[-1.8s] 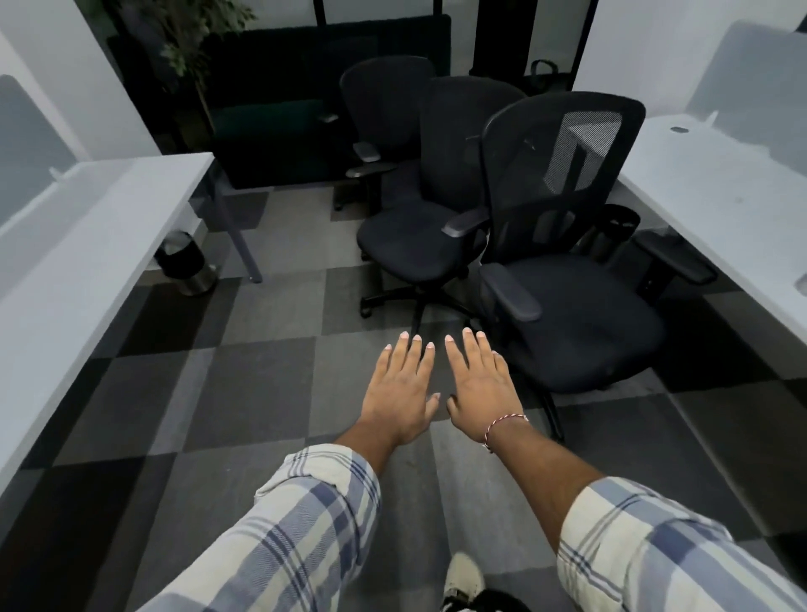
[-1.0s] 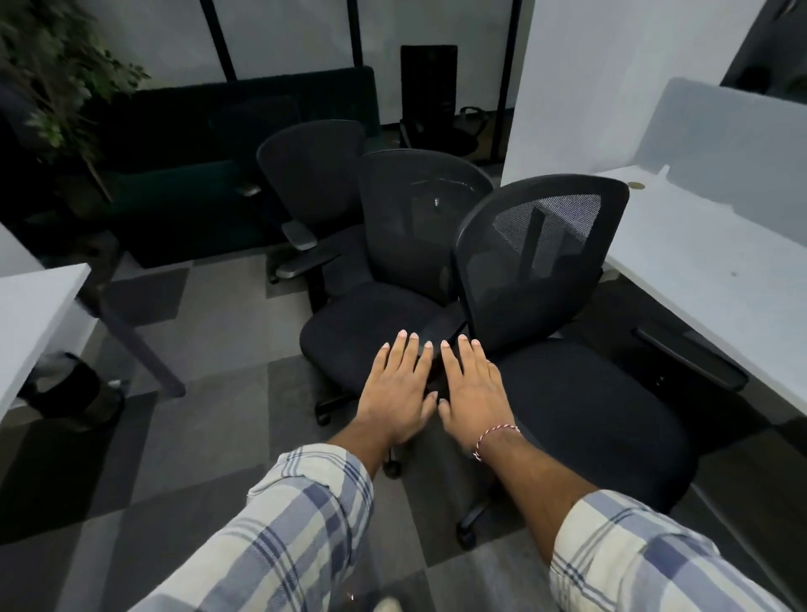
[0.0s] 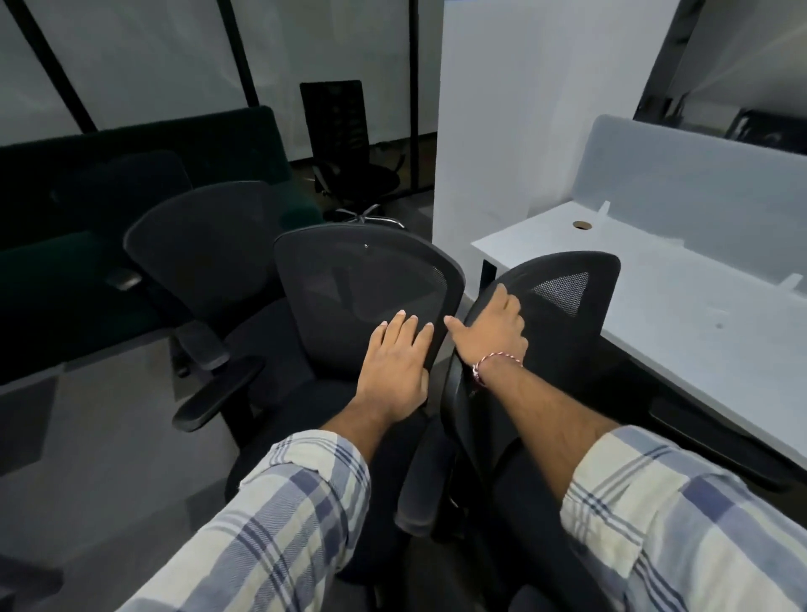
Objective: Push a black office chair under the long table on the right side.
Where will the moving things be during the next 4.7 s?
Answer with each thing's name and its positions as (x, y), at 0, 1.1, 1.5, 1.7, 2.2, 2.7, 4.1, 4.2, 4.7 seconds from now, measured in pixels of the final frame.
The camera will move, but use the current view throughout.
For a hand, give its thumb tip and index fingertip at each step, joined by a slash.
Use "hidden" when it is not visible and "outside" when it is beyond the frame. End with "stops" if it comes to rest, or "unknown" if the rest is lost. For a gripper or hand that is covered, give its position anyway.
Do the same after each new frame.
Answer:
black mesh-back office chair: (530, 397) (529, 505) (553, 547) (556, 574) outside outside outside outside outside
left hand: (417, 369)/(425, 325) (450, 419)/(466, 408) (526, 552)/(535, 534) outside outside outside unknown
right hand: (450, 320)/(499, 293) (461, 499)/(472, 447) (520, 587)/(564, 559) outside outside outside unknown

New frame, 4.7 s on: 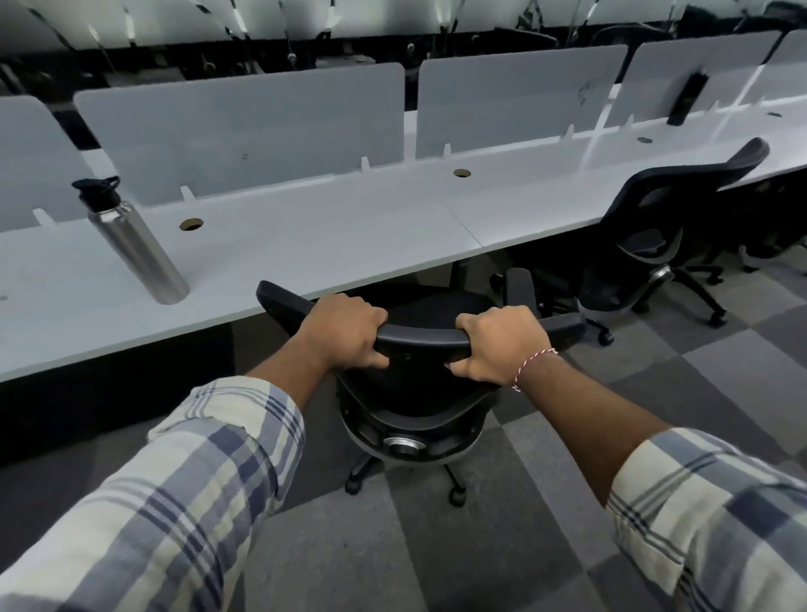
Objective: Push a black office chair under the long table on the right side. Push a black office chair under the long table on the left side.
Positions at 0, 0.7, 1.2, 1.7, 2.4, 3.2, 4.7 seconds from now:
black mesh-back office chair: (416, 387) (528, 578) outside outside (400, 378) (373, 307) (292, 442)
left hand: (387, 355)/(369, 333) (471, 512)/(436, 493) outside (472, 566)/(427, 549) (353, 361)/(331, 345) (349, 289)/(325, 264) outside
right hand: (444, 358)/(461, 330) (542, 508)/(564, 454) outside/(605, 578) (566, 524)/(582, 469) (423, 343)/(436, 312) (406, 276)/(415, 247) outside

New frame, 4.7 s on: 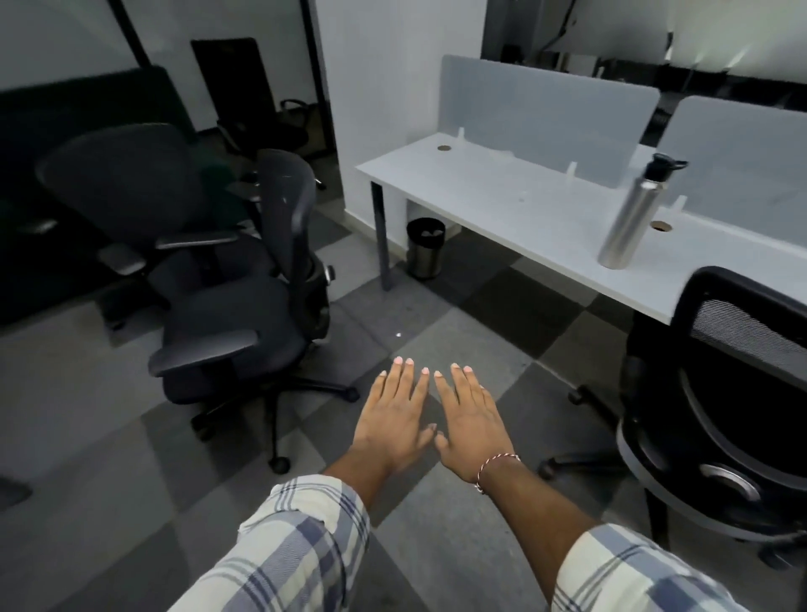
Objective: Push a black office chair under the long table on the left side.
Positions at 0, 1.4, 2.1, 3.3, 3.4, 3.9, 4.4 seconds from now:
black office chair: (262, 305) (271, 200) (296, 215) (291, 339) (289, 357) (295, 460) (291, 559)
left hand: (437, 418)/(425, 362) (321, 193)/(300, 180) (312, 224)/(305, 215) (278, 370)/(260, 372) (278, 388)/(258, 391) (286, 493)/(264, 508) outside
right hand: (437, 427)/(440, 366) (324, 196)/(310, 161) (330, 222)/(321, 204) (300, 353)/(289, 332) (309, 371)/(296, 346) (305, 430)/(269, 418) (285, 524)/(238, 524)

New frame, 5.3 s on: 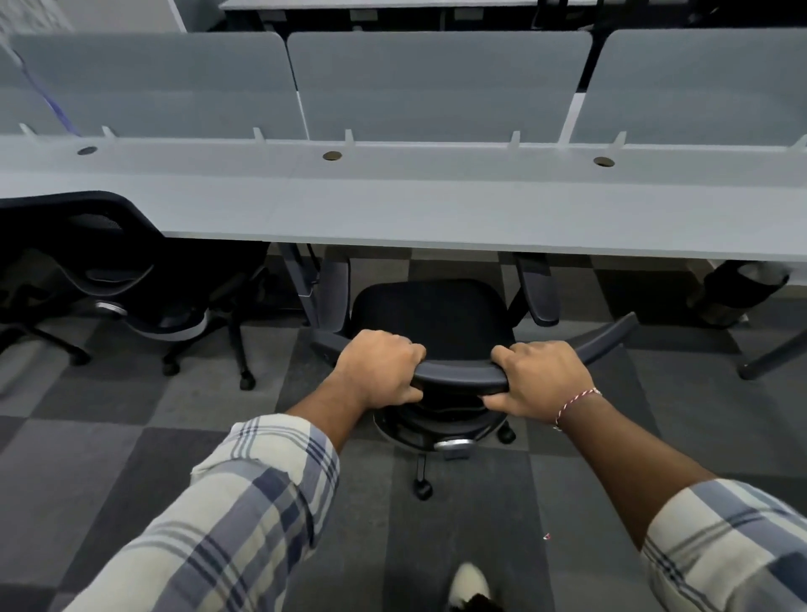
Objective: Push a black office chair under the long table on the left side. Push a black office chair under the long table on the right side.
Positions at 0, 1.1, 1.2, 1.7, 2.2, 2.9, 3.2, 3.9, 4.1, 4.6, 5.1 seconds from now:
black office chair: (441, 389) (392, 375) (388, 381) (407, 346) (427, 326) (419, 302) (419, 302) (419, 302) (419, 302) (419, 302) hidden
left hand: (421, 381)/(408, 366) (314, 350)/(302, 338) (303, 361)/(293, 346) (342, 300)/(333, 286) (397, 251)/(389, 232) (381, 356)/(386, 293) (398, 431)/(418, 371) (680, 603)/(728, 550) outside outside outside
right hand: (479, 393)/(499, 363) (334, 362)/(365, 348) (323, 372)/(356, 358) (362, 310)/(391, 298) (414, 256)/(435, 240) (409, 391)/(422, 336) (423, 453)/(442, 395) (689, 611)/(743, 559) outside outside outside

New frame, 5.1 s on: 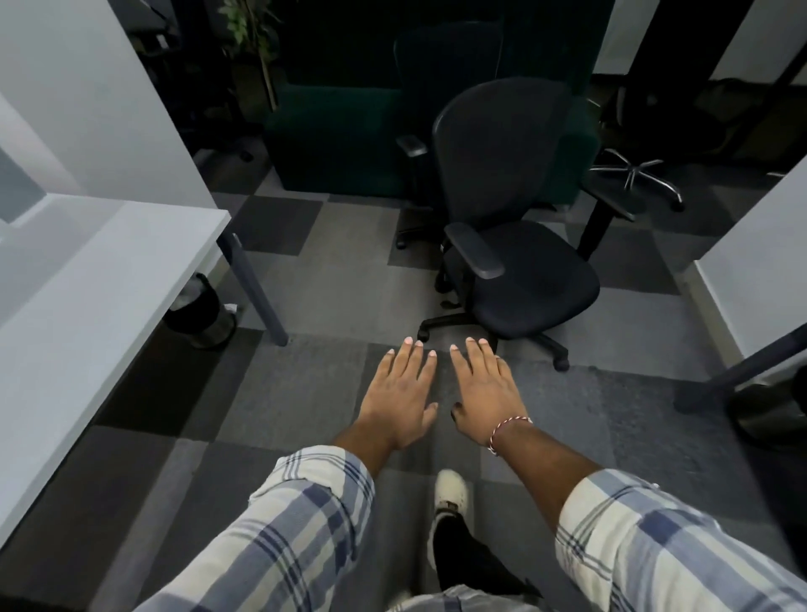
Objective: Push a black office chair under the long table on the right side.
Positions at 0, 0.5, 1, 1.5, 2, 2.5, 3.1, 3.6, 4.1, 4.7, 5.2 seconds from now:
black office chair: (507, 227) (507, 227) (507, 227) (507, 227) (512, 224) (497, 251) (487, 268) (483, 277) (471, 297) (494, 342) (548, 408)
left hand: (437, 399)/(431, 346) (430, 236)/(421, 199) (405, 155)/(406, 128) (430, 109)/(440, 82) (453, 94)/(470, 74) (481, 100)/(512, 82) (443, 135)/(462, 131) (435, 146)/(449, 141) (436, 148)/(451, 143) (472, 183)/(488, 170) (542, 248)/(560, 233)
right hand: (452, 400)/(456, 340) (435, 238)/(443, 193) (407, 161)/(419, 131) (442, 103)/(449, 93) (462, 83)/(490, 79) (470, 102)/(496, 98) (437, 141)/(451, 135) (427, 146)/(444, 162) (422, 148)/(429, 165) (453, 178)/(458, 200) (526, 251)/(539, 278)

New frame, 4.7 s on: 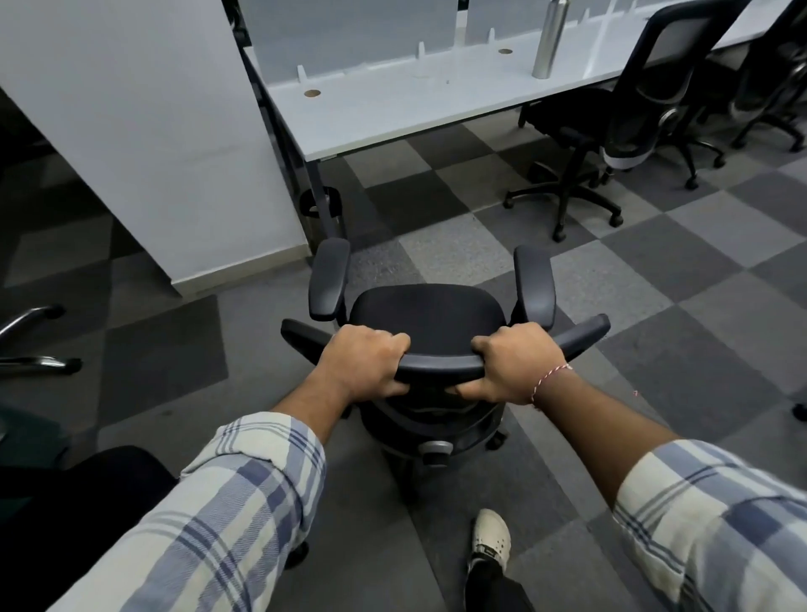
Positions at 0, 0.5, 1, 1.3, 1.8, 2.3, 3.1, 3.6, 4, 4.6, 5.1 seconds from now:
black office chair: (431, 381) (475, 299) (469, 232) (468, 201) (491, 185) (523, 203) (550, 211) (504, 158) (490, 132) (495, 125) (493, 125)
left hand: (409, 376)/(391, 352) (478, 266)/(462, 248) (470, 186)/(458, 172) (466, 156)/(455, 144) (505, 141)/(495, 130) (543, 164)/(534, 157) (562, 180)/(554, 170) (504, 130)/(495, 124) (485, 100)/(476, 95) (493, 100)/(482, 83) (516, 137)/(498, 106)
right hand: (450, 386)/(488, 359) (511, 265)/(534, 247) (498, 183)/(518, 171) (492, 150)/(510, 143) (529, 132)/(536, 124) (572, 154)/(576, 143) (598, 168)/(602, 156) (533, 119)/(540, 111) (508, 92)/(514, 84) (508, 95)/(509, 79) (517, 135)/(507, 102)

